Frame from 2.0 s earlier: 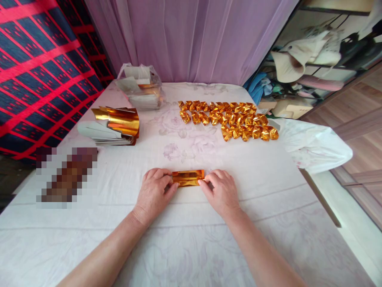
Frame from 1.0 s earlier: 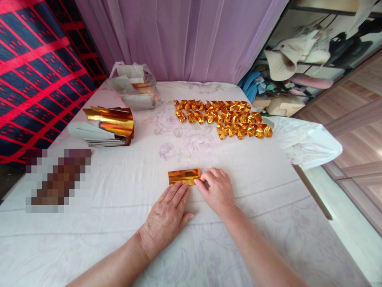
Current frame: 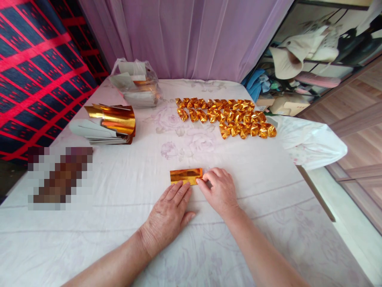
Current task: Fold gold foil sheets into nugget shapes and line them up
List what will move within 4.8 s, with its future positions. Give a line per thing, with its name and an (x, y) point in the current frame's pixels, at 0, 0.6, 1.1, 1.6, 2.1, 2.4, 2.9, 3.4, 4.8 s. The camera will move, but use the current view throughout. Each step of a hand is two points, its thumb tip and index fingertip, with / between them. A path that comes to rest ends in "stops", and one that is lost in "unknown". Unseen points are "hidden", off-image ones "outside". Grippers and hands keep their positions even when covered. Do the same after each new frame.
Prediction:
left hand: (194, 212)/(191, 190) (193, 211)/(193, 190) (193, 211)/(192, 190) (193, 209)/(192, 190) (194, 209)/(192, 189) (193, 209)/(193, 189) (193, 209)/(193, 190) (193, 209)/(192, 190) (184, 209)/(185, 191)
right hand: (199, 178)/(204, 183) (199, 178)/(204, 183) (201, 178)/(203, 176) (201, 178)/(201, 181) (196, 180)/(201, 180) (195, 181)/(201, 181) (200, 180)/(201, 181) (205, 180)/(200, 181) (190, 183)/(189, 182)

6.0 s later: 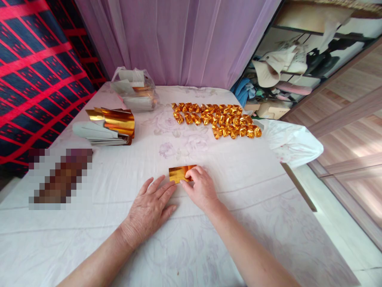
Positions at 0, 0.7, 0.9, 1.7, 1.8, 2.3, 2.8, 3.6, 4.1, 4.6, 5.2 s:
left hand: (175, 204)/(176, 186) (178, 200)/(177, 183) (179, 200)/(178, 184) (178, 199)/(178, 183) (179, 198)/(178, 183) (183, 194)/(184, 181) (181, 196)/(181, 184) (176, 200)/(175, 186) (172, 198)/(171, 185) (179, 200)/(177, 185) unknown
right hand: (184, 180)/(186, 180) (183, 179)/(185, 179) (185, 179)/(186, 180) (209, 176)/(202, 173) (205, 181)/(199, 176) (192, 189)/(186, 181) (193, 190)/(187, 182) (194, 190)/(188, 183) (193, 190)/(188, 183) (186, 193)/(183, 180) (191, 190)/(189, 182)

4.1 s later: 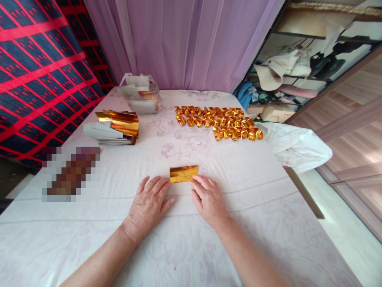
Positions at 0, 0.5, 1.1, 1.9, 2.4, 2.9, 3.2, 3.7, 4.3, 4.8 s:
right hand: (193, 190)/(188, 182) (185, 193)/(183, 180) (190, 189)/(189, 181) (193, 187)/(191, 181) (194, 188)/(188, 179) (195, 188)/(189, 182) (195, 188)/(191, 181) (199, 186)/(195, 181) (204, 179)/(203, 169) (203, 176)/(199, 175)

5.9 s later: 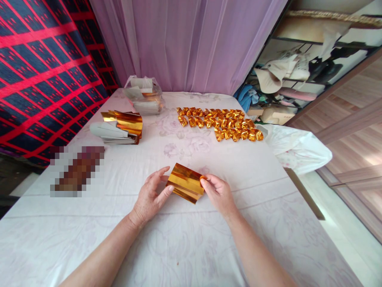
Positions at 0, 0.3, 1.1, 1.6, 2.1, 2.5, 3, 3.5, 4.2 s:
left hand: (172, 185)/(169, 168) (171, 184)/(169, 169) (170, 184)/(176, 178) (184, 199)/(185, 182) (182, 200)/(184, 182) (182, 199)/(184, 182) (183, 198)/(184, 182) (181, 195)/(183, 183) (182, 194)/(183, 183)
right hand: (202, 180)/(199, 185) (199, 182)/(196, 186) (200, 183)/(198, 176) (201, 181)/(199, 174) stops

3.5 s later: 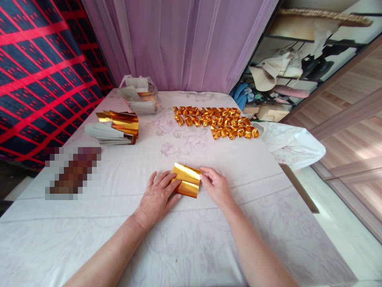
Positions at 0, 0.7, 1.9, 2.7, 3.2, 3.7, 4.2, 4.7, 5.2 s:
gold foil sheet with white backing: (186, 180) (186, 179) (178, 179) (180, 176) (185, 183) (189, 183) stops
left hand: (179, 194)/(181, 182) (180, 193)/(181, 182) (190, 193)/(185, 183) (171, 180)/(172, 178) (172, 178)/(174, 178) (171, 183)/(173, 173) (185, 197)/(185, 181) stops
right hand: (201, 175)/(198, 170) (200, 178)/(196, 172) (193, 182)/(189, 177) (196, 180)/(193, 178) (197, 179)/(196, 182) (201, 177)/(200, 169) (201, 176)/(201, 164) (209, 187)/(199, 173) (207, 192)/(195, 187)

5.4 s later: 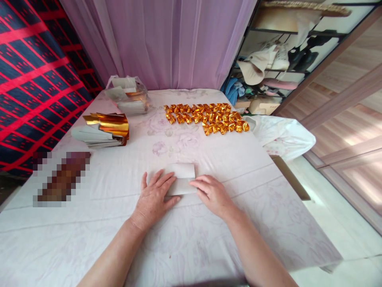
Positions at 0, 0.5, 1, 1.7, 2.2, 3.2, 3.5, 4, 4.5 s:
left hand: (177, 197)/(176, 178) (173, 191)/(176, 179) (172, 197)/(173, 184) (166, 189)/(167, 190) (166, 186)/(167, 187) (186, 206)/(186, 188) (189, 209)/(187, 186) stops
right hand: (199, 188)/(188, 184) (189, 193)/(187, 187) (185, 191)/(185, 189) (190, 187)/(186, 188) (189, 181)/(187, 182) stops

